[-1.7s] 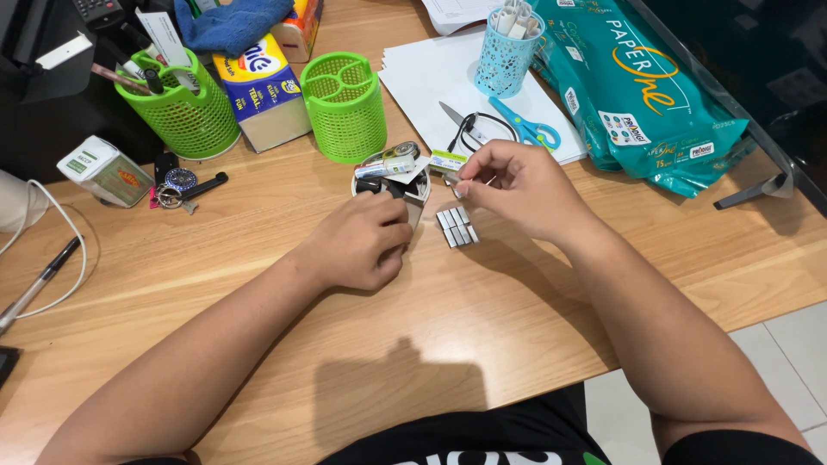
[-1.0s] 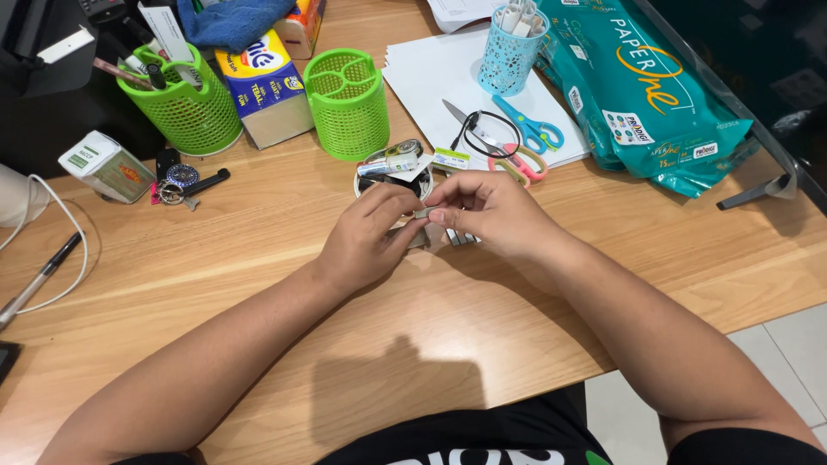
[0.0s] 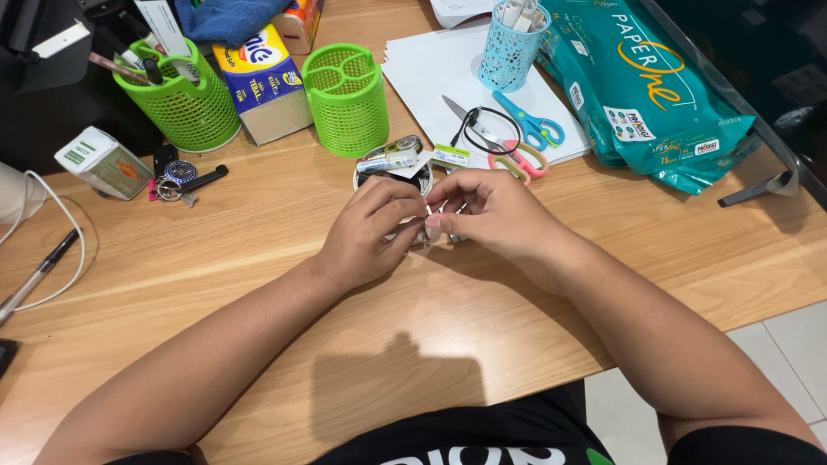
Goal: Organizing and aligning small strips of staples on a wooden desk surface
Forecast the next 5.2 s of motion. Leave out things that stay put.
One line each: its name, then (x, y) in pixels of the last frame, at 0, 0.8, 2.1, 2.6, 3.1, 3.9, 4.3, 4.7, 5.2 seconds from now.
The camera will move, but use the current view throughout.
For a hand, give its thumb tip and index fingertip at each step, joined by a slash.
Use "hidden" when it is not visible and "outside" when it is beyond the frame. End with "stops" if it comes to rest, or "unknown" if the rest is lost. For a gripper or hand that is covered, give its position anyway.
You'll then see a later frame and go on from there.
silver staple strip: (430, 212) (470, 230) stops
left hand: (421, 215)/(428, 212) (422, 218)/(428, 215) (426, 233)/(432, 228) (440, 260)/(445, 255) (439, 260)/(448, 254) (441, 261)/(449, 256) (442, 261)/(448, 257) (443, 254)/(445, 248) (438, 228)/(431, 218)
right hand: (430, 224)/(426, 201) (487, 243)/(478, 225) (488, 237)/(475, 219) (495, 235)/(479, 211) (492, 237)/(478, 217) (489, 237)/(476, 218) (488, 238)/(476, 219) (486, 232)/(479, 215) (457, 231)/(454, 219)

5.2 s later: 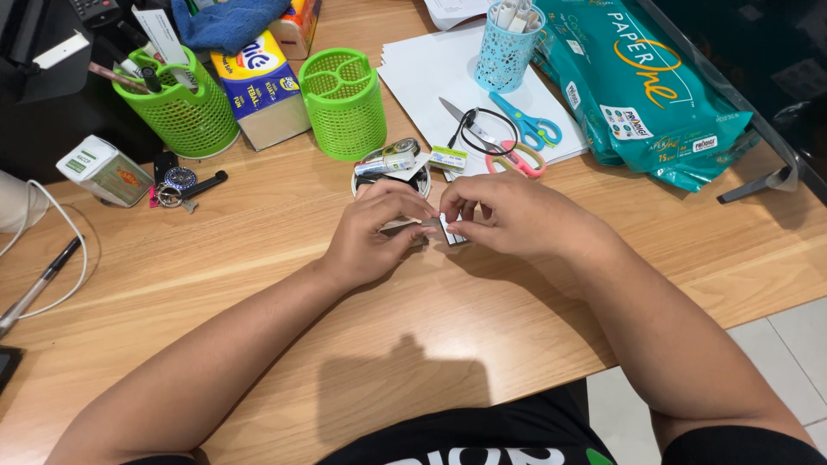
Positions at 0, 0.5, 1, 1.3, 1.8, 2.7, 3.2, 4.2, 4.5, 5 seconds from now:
small cardboard staple tray: (413, 232) (413, 235) (410, 236) (410, 236) (410, 236) (410, 236) (414, 237) (429, 250) (435, 260) (430, 258)
green and white staple box sleeve: (448, 159) (448, 159) (448, 159) (448, 159) (448, 159) (457, 173) (469, 155) (445, 176) stops
silver staple strip: (433, 223) (456, 207) (490, 207) (487, 212) (487, 214) (487, 214) (487, 214) (478, 216) (468, 222) (449, 235)
left hand: (436, 229)/(429, 220) (431, 223)/(424, 202) (407, 203)/(410, 192) (406, 207)/(413, 195) (406, 209)/(413, 198) (411, 215)/(423, 194) (415, 245)/(422, 220) (417, 267)/(427, 219) (423, 273)/(424, 239) (419, 274)/(408, 254)
right hand: (456, 232)/(452, 220) (465, 212)/(460, 206) (506, 207)/(501, 204) (506, 211)/(502, 208) (478, 183)/(475, 162) (472, 180)/(460, 158) (494, 166)/(483, 152) (488, 229)/(480, 209) (467, 217)/(460, 213) (472, 206)/(463, 193)

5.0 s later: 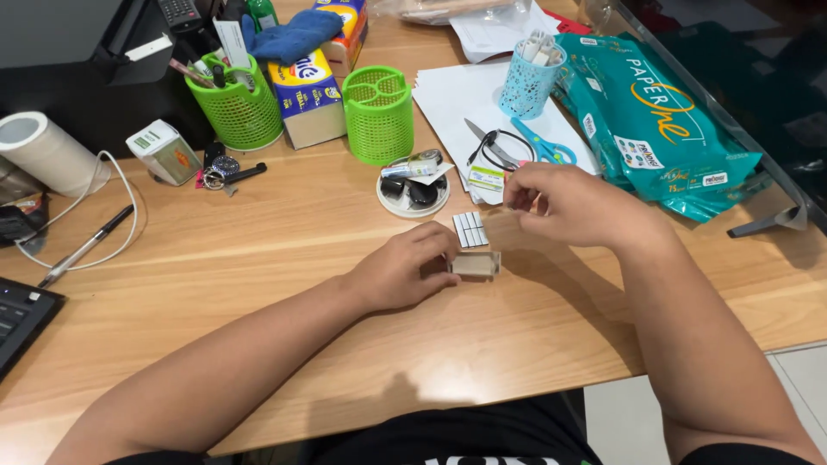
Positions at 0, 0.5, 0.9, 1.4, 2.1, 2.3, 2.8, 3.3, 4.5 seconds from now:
small cardboard staple tray: (474, 265) (467, 255) (460, 258) (461, 256) (465, 240) (462, 234) (463, 236) (462, 240) (481, 290)
silver staple strip: (495, 245) (475, 256) (455, 258) (454, 256) (446, 243) (443, 241) (444, 240) (443, 243) (463, 291)
silver staple strip: (483, 236) (483, 236) (483, 236) (483, 236) (483, 236) (483, 236) (483, 236) (493, 252) hidden
left hand: (459, 280)/(451, 259) (459, 269)/(453, 238) (458, 271)/(458, 240) (455, 268)/(456, 237) (450, 254)/(447, 227) (445, 249)/(448, 234) (448, 249)/(446, 226) (448, 254)/(446, 230) (466, 315)/(461, 282)
right hand: (520, 220)/(511, 207) (480, 263)/(471, 245) (469, 265)/(468, 248) (467, 262)/(466, 246) (508, 222)/(498, 217) (532, 207)/(526, 194) (505, 258)/(503, 243) (506, 267)/(503, 248) (509, 271)/(505, 252)

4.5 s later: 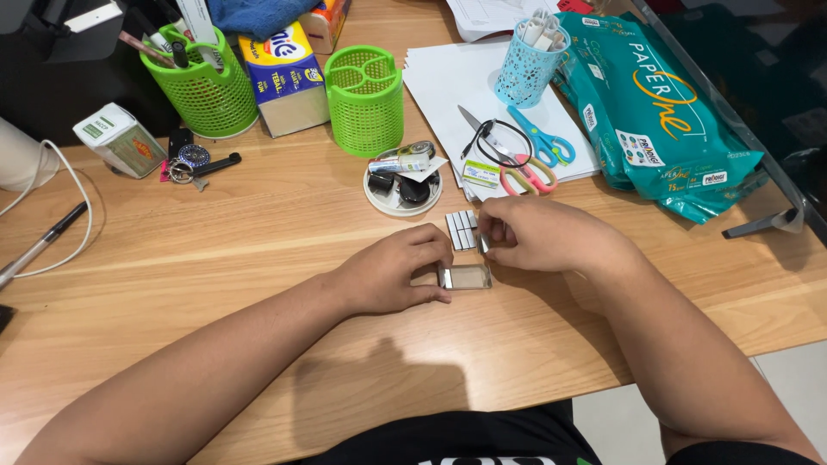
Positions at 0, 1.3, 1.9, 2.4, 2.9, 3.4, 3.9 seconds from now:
small cardboard staple tray: (465, 276) (458, 275) (459, 274) (423, 263) (466, 264) stops
silver staple strip: (447, 278) (443, 275) (442, 273) (407, 265) (449, 265) stops
silver staple strip: (485, 244) (450, 275) (449, 274) (409, 263) (451, 265) stops
silver staple strip: hidden hidden hidden (442, 231) (442, 231) (484, 239) (472, 256)
left hand: (451, 302)/(445, 269) (444, 291)/(445, 259) (443, 288)/(451, 261) (403, 279)/(412, 247) (445, 281)/(458, 246) stops
right hand: (494, 256)/(489, 237) (460, 289)/(461, 266) (479, 287)/(467, 278) (478, 449)/(498, 447) (506, 224)/(491, 210) (495, 249)/(486, 230) (481, 264)/(471, 243)

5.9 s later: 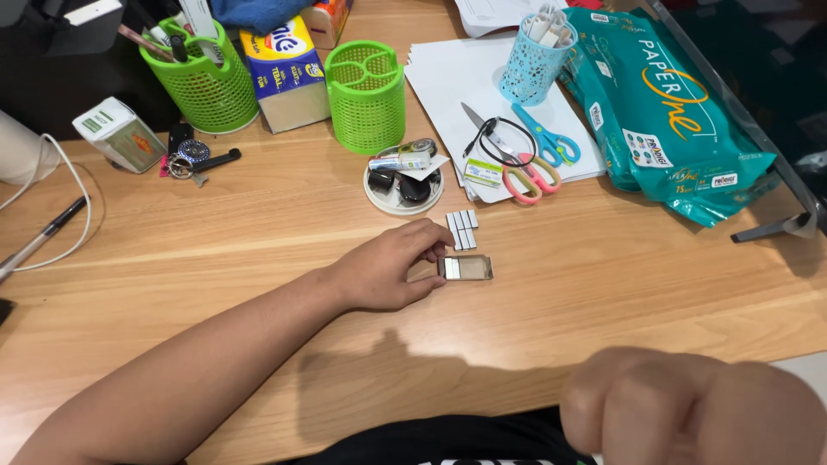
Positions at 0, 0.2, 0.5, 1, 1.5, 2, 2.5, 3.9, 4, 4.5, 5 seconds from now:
silver staple strip: (472, 218) (472, 218) (472, 218) (469, 216) (470, 216) (458, 261) (456, 262) stops

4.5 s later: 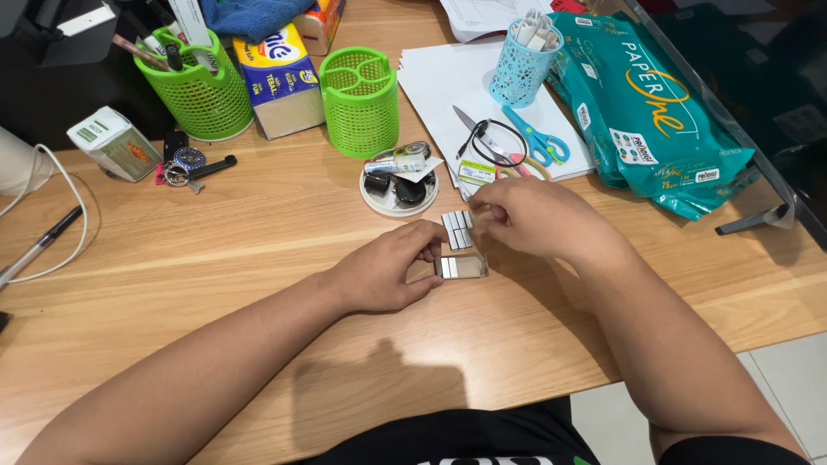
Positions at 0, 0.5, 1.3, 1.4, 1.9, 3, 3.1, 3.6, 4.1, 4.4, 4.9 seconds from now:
silver staple strip: (467, 218) (467, 221) (461, 264) stops
left hand: (438, 281)/(448, 243) (438, 282)/(448, 245) (438, 281)/(448, 243) (439, 282)/(449, 243) (438, 282)/(448, 244) (438, 281)/(449, 242) (438, 281)/(448, 243) (441, 282)/(446, 264) (441, 283)/(448, 268) (441, 282)/(450, 257) (438, 282)/(449, 248)
right hand: (491, 228)/(479, 211) (483, 227)/(470, 207) (473, 280)/(481, 265) (472, 278)/(481, 263) (473, 277)/(477, 261) (480, 272)/(479, 272) (479, 273)/(479, 273) (483, 262)/(488, 264) (485, 264)/(483, 267) (491, 247)/(485, 245) (478, 248)/(486, 236)

